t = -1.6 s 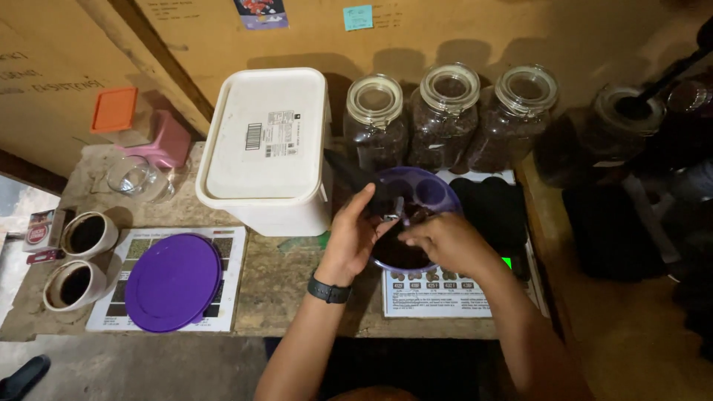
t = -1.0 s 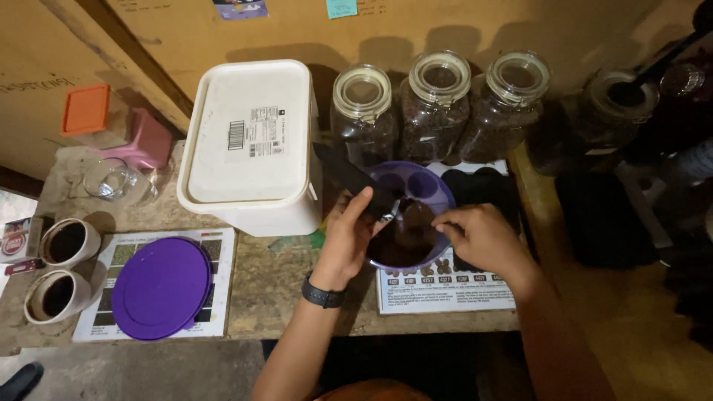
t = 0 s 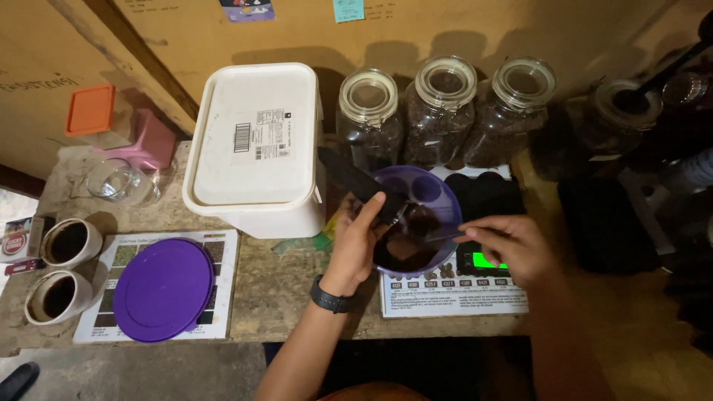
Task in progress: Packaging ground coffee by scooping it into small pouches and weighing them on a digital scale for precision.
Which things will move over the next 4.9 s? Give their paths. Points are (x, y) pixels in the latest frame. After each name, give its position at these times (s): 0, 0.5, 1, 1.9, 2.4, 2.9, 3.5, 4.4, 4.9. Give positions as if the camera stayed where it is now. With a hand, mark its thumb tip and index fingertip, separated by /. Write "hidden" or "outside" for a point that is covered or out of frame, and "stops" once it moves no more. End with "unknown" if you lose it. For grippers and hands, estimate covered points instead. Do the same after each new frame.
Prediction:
small black pouch: (361, 186) (372, 190) (379, 195) (376, 193) (373, 194) (378, 195) (372, 195) stops
dark long-handled spoon: (443, 235) (458, 222) (442, 226) (428, 232) (438, 230) (429, 237) (424, 239) (418, 242) (452, 235)
left hand: (386, 187)/(369, 178) (401, 188)/(377, 184) (395, 197)/(396, 180) (395, 193)/(377, 182) (395, 195)/(375, 183) (395, 197)/(376, 184) (389, 200)/(376, 186) (387, 193)/(364, 183) (387, 198)/(369, 180)
right hand: (471, 233)/(463, 227) (498, 228)/(491, 219) (472, 252)/(456, 239) (449, 246)/(439, 246) (451, 232)/(443, 231) (434, 245)/(430, 245) (418, 223)/(424, 228) (424, 238)/(423, 245) (482, 233)/(470, 232)

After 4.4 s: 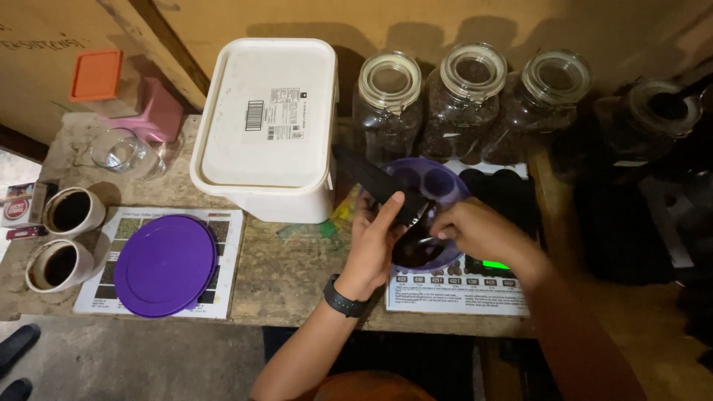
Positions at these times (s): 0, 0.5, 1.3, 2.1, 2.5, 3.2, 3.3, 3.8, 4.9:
small black pouch: (382, 187) (385, 186) (397, 200) (409, 210) (415, 217) (414, 213) (416, 212) (423, 210) (442, 223)
dark long-handled spoon: (430, 238) (467, 235) (460, 222) (510, 222) (466, 252) (473, 244) (472, 244) hidden hidden
left hand: (408, 188)/(381, 174) (407, 193)/(386, 171) (422, 204)/(411, 184) (396, 202)/(430, 205) (386, 199)/(431, 214) (385, 197)/(433, 219) (388, 197)/(434, 221) (386, 197)/(430, 229) (423, 219)/(433, 214)
right hand: (437, 236)/(435, 242) (498, 234)/(485, 233) (480, 230)/(465, 221) (551, 242)/(532, 235) (475, 246)/(464, 242) (456, 233)/(450, 223) (452, 235)/(448, 225) (467, 215)/(462, 216) (491, 224)/(484, 224)

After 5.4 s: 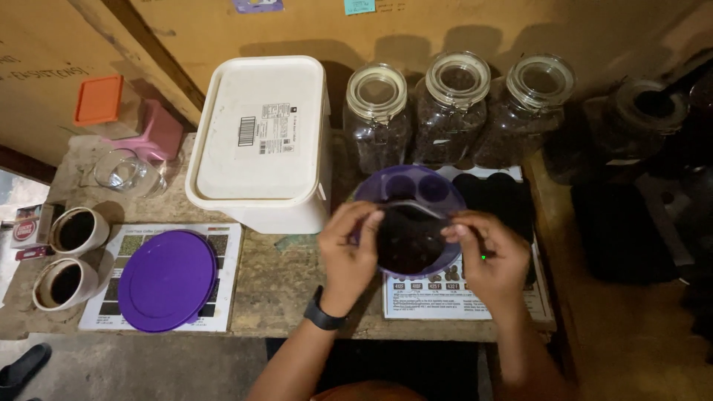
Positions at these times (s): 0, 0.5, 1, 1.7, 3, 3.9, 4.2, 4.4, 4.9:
small black pouch: (410, 226) (384, 214) (385, 213) (392, 214) (404, 221) (418, 223) (415, 229) (415, 225) (547, 205)
dark long-handled spoon: hidden hidden hidden hidden hidden (472, 238) (466, 253) hidden hidden
left hand: (377, 212)/(382, 211) (346, 200)/(348, 198) (345, 201)/(350, 195) (349, 205)/(352, 199) (364, 209)/(369, 203) (387, 214)/(390, 210) (388, 221)/(394, 219) (380, 220)/(387, 218) (411, 234)/(412, 222)
right hand: (459, 223)/(452, 224) (410, 221)/(408, 220) (405, 218)/(409, 216) (416, 206)/(414, 197) (451, 223)/(444, 222) (453, 224)/(443, 219) (445, 233)/(436, 231) (459, 225)/(449, 225) (593, 208)/(591, 216)

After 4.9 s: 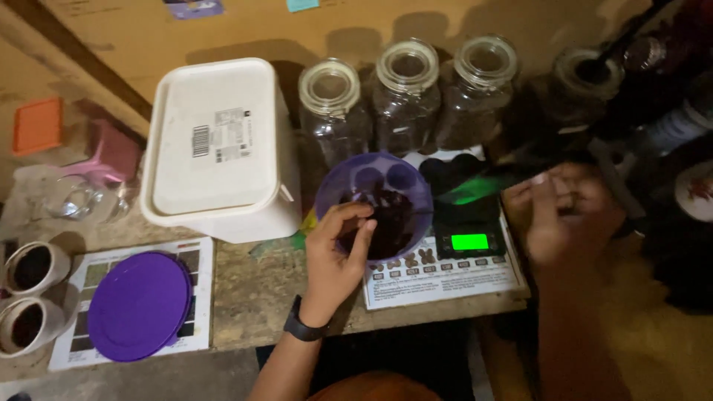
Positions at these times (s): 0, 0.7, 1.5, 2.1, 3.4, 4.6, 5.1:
small black pouch: (498, 178) (481, 189) (482, 188) (480, 187) (339, 237) (336, 226) (344, 225)
dark long-handled spoon: hidden hidden hidden hidden hidden (410, 226) (445, 229)
left hand: (371, 223)/(371, 211) (388, 223)/(390, 217) (363, 228)/(394, 217) (367, 223)/(390, 220) (380, 252)/(309, 204) (366, 242)/(311, 201) (364, 242)/(324, 199)
right hand: (539, 176)/(538, 183) (513, 196)/(511, 198) (508, 201)/(519, 186) (501, 205)/(510, 192) (376, 244)/(368, 248) (416, 228)/(418, 236) (476, 246)/(469, 240)

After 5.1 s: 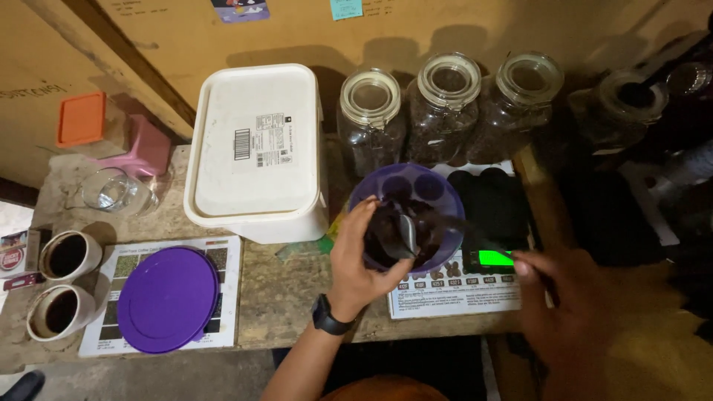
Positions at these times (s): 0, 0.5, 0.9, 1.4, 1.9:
small black pouch: (391, 234) (402, 238) (406, 238) stops
dark long-handled spoon: (490, 244) (442, 273) (435, 268) (437, 266) (459, 258)
left hand: (408, 252)/(374, 207) (419, 260)/(386, 211) (424, 261)/(389, 212) (426, 262)/(394, 212) (427, 258)/(398, 208)
right hand: (523, 263)/(514, 257) (448, 291)/(449, 279) (436, 285)/(442, 273) (437, 277)/(439, 273) (473, 264)/(471, 260)

